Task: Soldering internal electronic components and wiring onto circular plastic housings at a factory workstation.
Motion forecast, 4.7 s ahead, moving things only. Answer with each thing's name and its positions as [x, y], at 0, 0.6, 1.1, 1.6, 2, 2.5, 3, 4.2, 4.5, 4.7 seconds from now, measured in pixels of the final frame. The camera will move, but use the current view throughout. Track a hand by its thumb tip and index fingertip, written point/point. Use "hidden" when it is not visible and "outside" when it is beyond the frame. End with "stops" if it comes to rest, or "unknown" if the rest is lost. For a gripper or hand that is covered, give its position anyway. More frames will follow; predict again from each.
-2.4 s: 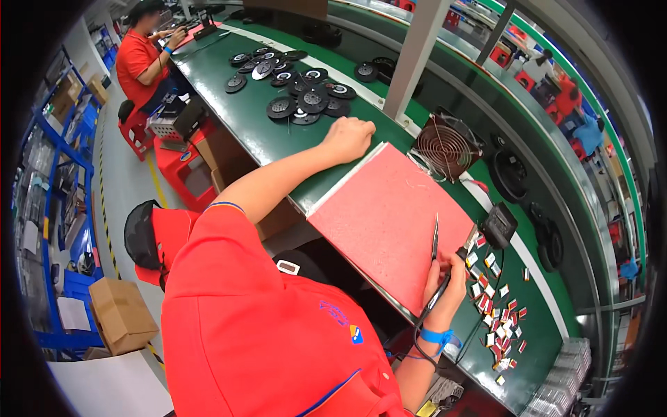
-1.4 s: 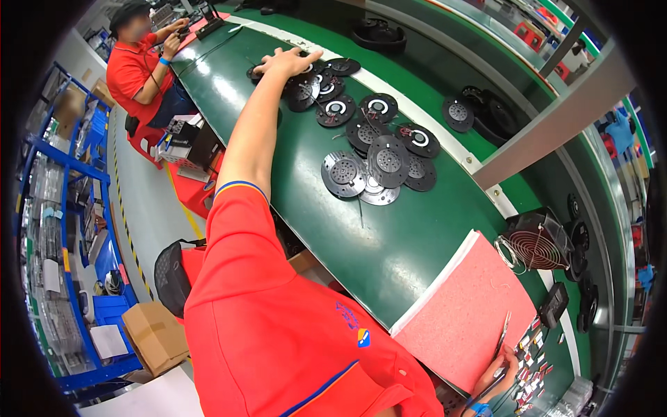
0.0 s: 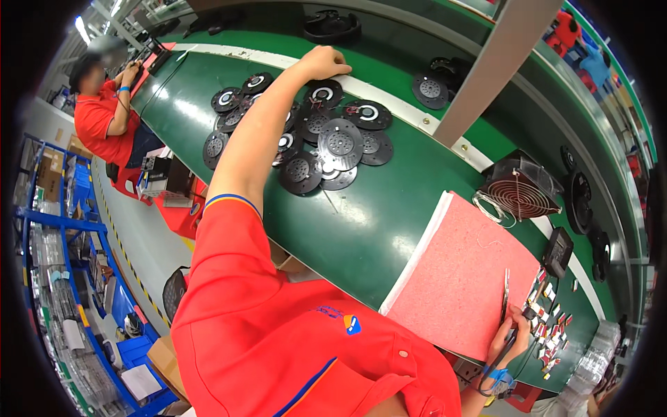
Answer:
black-handled soldering iron: [519, 325] [518, 324] [524, 323] [539, 340] [530, 345] [533, 326] [544, 341] [557, 313] [559, 308] [564, 307]
black headphones with open earcup: [332, 26] [332, 26] [332, 26] [332, 26] [332, 26] [332, 26] [332, 26] [332, 26] [336, 45] [338, 59]
round black speaker disc: [215, 150] [215, 150] [215, 150] [215, 150] [215, 150] [213, 147] [209, 133] hidden hidden hidden
left hand: [349, 70]/[341, 65] [356, 77]/[345, 77] [474, 199]/[484, 195] [566, 247]/[563, 239] [502, 208]/[498, 200] [212, 125]/[195, 125] [210, 89]/[215, 84] [355, 59]/[355, 42] [383, 51]/[381, 35] [386, 52]/[386, 37]
right hand: [513, 320]/[516, 315] [512, 318]/[515, 314] [514, 319]/[519, 317] [530, 335]/[534, 336] [527, 339]/[531, 337] [530, 321]/[532, 316] [541, 331]/[545, 326] [554, 314]/[560, 307] [552, 311]/[559, 305] [557, 310]/[564, 306]

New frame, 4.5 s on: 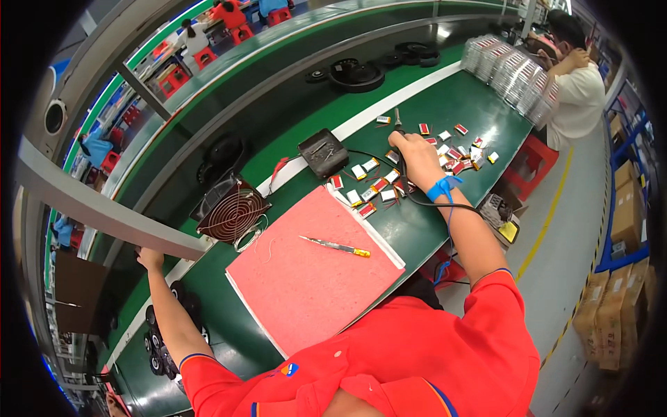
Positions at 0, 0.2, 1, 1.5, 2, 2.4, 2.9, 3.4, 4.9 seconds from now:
black-handled soldering iron: [401, 144] [399, 137] [407, 132] [287, 231] [266, 259] [259, 270] [260, 265] [247, 290] [257, 285]
black headphones with open earcup: [145, 267] [148, 276] [172, 326] [252, 313] [263, 308] [263, 308] [263, 308] [269, 303] [271, 304]
small battery with wires: hidden hidden [386, 148] [289, 275] [250, 316] [263, 324] [236, 303] hidden hidden
left hand: [158, 244]/[147, 238] [159, 244]/[148, 237] [193, 349]/[187, 344] [279, 345]/[260, 339] [259, 307]/[256, 305] [262, 306]/[260, 303] [244, 295]/[245, 295] [247, 288]/[245, 287] [247, 287]/[246, 285]
right hand: [405, 153]/[396, 144] [403, 146]/[396, 139] [396, 141]/[393, 131] [299, 260]/[282, 251] [275, 291]/[258, 275] [263, 296]/[252, 284] [262, 279]/[252, 274] [238, 292]/[254, 280] [245, 284]/[257, 284]

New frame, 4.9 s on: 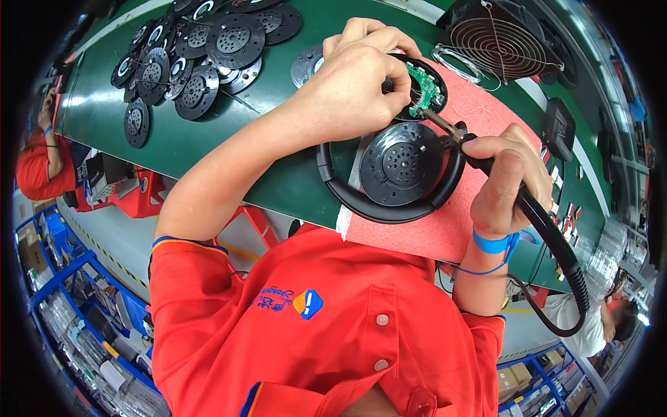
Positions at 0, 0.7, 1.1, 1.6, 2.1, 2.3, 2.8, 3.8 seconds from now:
black-handled soldering iron: [488, 158] [487, 158] [486, 158] [518, 181] [442, 212] [413, 203] [477, 271] [545, 29]
black headphones with open earcup: [396, 144] [398, 143] [397, 143] [406, 147] [409, 145] [410, 151] [491, 231] outside
left hand: [398, 94]/[396, 91] [396, 97]/[397, 95] [396, 95]/[397, 93] [400, 100]/[398, 97] [371, 62]/[367, 64] [339, 25]/[343, 32] [322, 14]/[326, 22] [348, 55]/[347, 57]
right hand: [489, 141]/[473, 146] [481, 136]/[472, 144] [477, 134]/[469, 143] [511, 208]/[497, 151] [404, 236]/[423, 216] [392, 224]/[403, 214] [459, 298]/[457, 289] [534, 33]/[540, 17]

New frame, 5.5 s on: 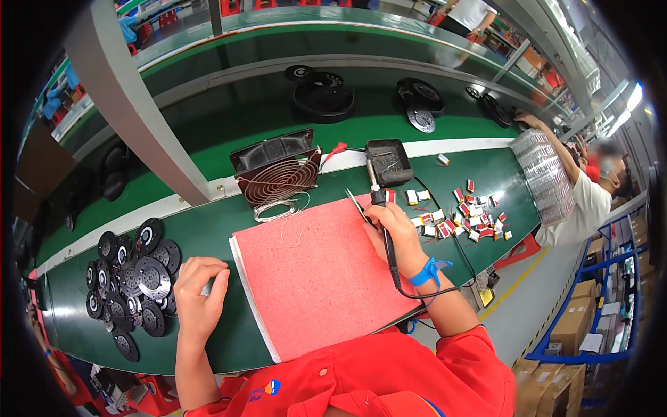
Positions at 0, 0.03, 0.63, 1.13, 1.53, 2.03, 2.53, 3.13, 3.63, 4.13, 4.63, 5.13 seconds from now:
black-handled soldering iron: [380, 211] [381, 211] [390, 207] [395, 207] [400, 209] [399, 208] [402, 206] [401, 207] [423, 218] [409, 216] [360, 243] [346, 241]
metal tweezers with yellow end: [362, 211] [362, 211] [367, 209] [366, 211] [369, 213] [363, 211] [369, 211] [361, 212] [374, 223] [352, 225] stops
black headphones with open earcup: [113, 172] [113, 172] [113, 172] [113, 172] [113, 172] [113, 172] [113, 172] [155, 150] [132, 270] [315, 290] [320, 298] [316, 301]
left hand: [222, 272]/[222, 272] [222, 273]/[222, 273] [227, 273]/[225, 273] [236, 272]/[232, 273] [241, 271]/[237, 272] [240, 269]/[234, 273] [155, 228]/[150, 232] [137, 177]/[140, 163] [99, 289]/[86, 272] [279, 275]/[266, 264] [315, 266]/[316, 258] [176, 318]/[176, 309]
right hand: [368, 225]/[369, 214] [368, 225]/[369, 213] [384, 216]/[380, 209] [390, 215]/[386, 208] [393, 214]/[389, 203] [391, 213]/[387, 202] [396, 208]/[388, 200] [399, 210]/[395, 203] [409, 216]/[407, 207] [393, 223]/[391, 221] [352, 266]/[344, 252] [347, 261]/[332, 251]

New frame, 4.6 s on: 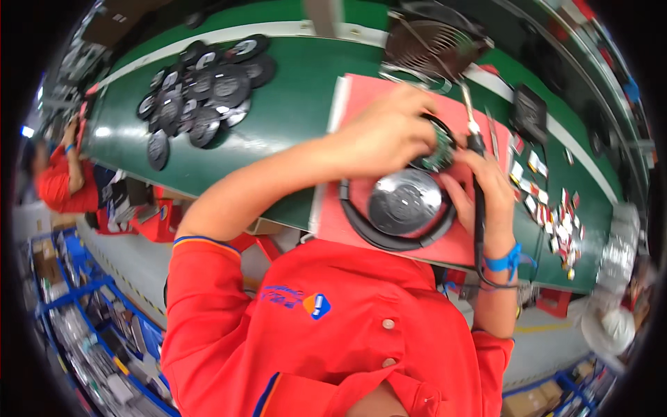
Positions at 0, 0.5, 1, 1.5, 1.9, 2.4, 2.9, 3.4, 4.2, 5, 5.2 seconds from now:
black-handled soldering iron: [477, 158] [464, 149] [450, 130] [475, 125] [474, 123] [473, 126] [463, 131] [503, 155] [473, 150] [470, 140] [471, 140]
metal tweezers with yellow end: [493, 136] [493, 136] [493, 136] [493, 136] [493, 136] [493, 136] [493, 136] [493, 132] [442, 142] [441, 134] [440, 134]
black headphones with open earcup: [406, 186] [399, 188] [385, 173] [392, 185] stops
round black speaker disc: hidden [224, 113] [296, 149] [365, 174] [362, 171] [364, 173] [363, 178] [359, 166] stops
left hand: [418, 152]/[425, 145] [233, 135]/[238, 125] [326, 110]/[325, 111] [423, 141]/[420, 145] [432, 129]/[430, 133] [429, 130]/[427, 133] [425, 130]/[425, 132] [419, 115]/[421, 123] [419, 119]/[421, 127] [409, 103]/[415, 114] [411, 106]/[416, 115]
right hand: [453, 178]/[460, 155] [450, 171]/[447, 147] [435, 150]/[433, 129] [440, 142]/[449, 125] [438, 140]/[451, 120] [438, 142]/[452, 119] [438, 144]/[447, 125] [502, 154]/[503, 128] [452, 155]/[457, 152] [447, 144]/[456, 139] [447, 144]/[456, 139]

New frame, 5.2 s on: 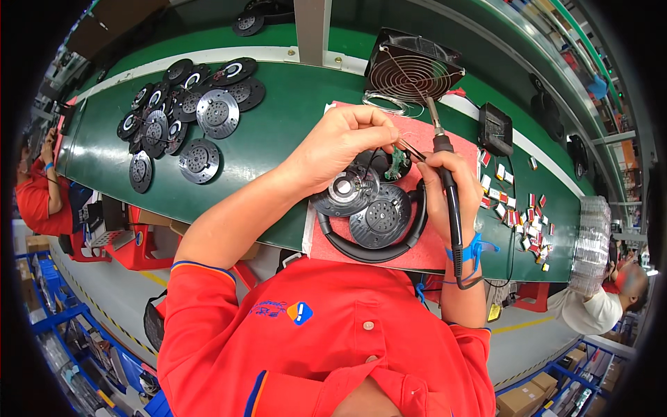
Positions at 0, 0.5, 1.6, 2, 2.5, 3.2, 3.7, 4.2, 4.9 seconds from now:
black-handled soldering iron: [445, 160] [440, 161] [452, 194] [443, 194] stops
metal tweezers with yellow end: [419, 156] [414, 159] [442, 175] stops
round black speaker disc: [343, 188] [344, 190] [333, 201] stops
left hand: [394, 133]/[398, 140] [397, 139]/[397, 145] [380, 161]/[379, 160] stops
right hand: [423, 164]/[432, 160] [421, 168]/[429, 163] [462, 194]/[445, 195] [447, 185]/[437, 193] [443, 183]/[434, 193] [442, 182]/[433, 192] [440, 181]/[432, 191] [439, 185]/[435, 194] [436, 185]/[432, 195]

